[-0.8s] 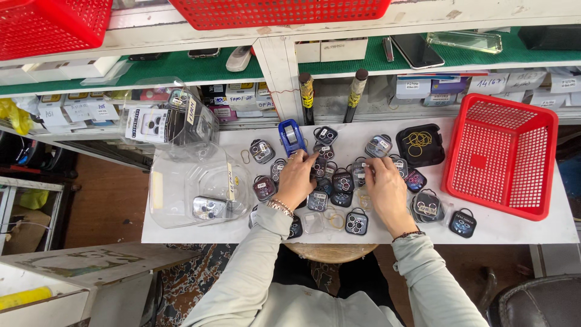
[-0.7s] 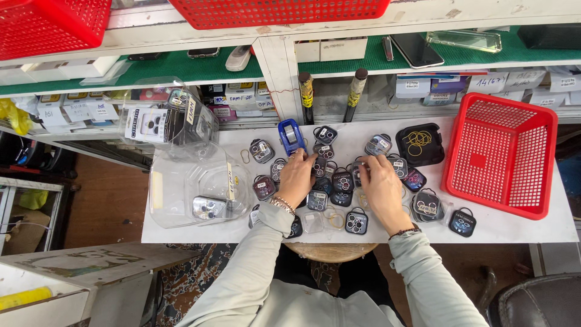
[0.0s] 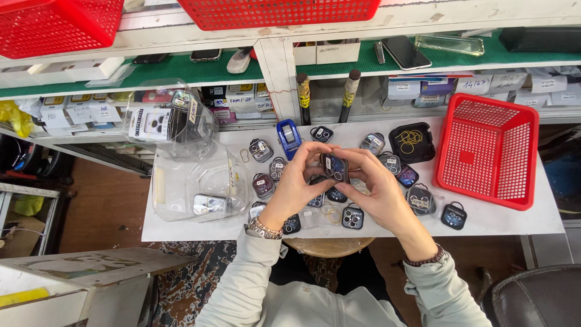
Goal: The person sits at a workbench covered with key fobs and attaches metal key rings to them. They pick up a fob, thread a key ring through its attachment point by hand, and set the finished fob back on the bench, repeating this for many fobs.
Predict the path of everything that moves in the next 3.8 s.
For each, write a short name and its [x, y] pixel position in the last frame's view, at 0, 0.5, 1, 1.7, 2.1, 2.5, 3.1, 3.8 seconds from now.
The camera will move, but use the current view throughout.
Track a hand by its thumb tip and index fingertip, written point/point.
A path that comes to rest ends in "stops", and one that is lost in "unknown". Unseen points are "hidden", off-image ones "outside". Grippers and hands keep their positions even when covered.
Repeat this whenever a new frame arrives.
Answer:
small dark lens protector case (fob) with white label: [335, 167] [341, 146] [343, 152] [344, 162] [341, 160] [332, 162] [342, 159] [337, 157]
left hand: [336, 182]/[330, 151] [337, 160]/[336, 128] [333, 148]/[340, 132] [349, 179]/[345, 142] [344, 162]/[341, 142] [312, 153]/[327, 138] [332, 157]/[336, 149] [337, 165]/[336, 142]
right hand: [339, 188]/[336, 154] [347, 161]/[350, 137] [353, 165]/[346, 143] [356, 172]/[351, 154] [344, 174]/[348, 160] [337, 182]/[346, 148] [352, 165]/[352, 148] [344, 175]/[349, 149]

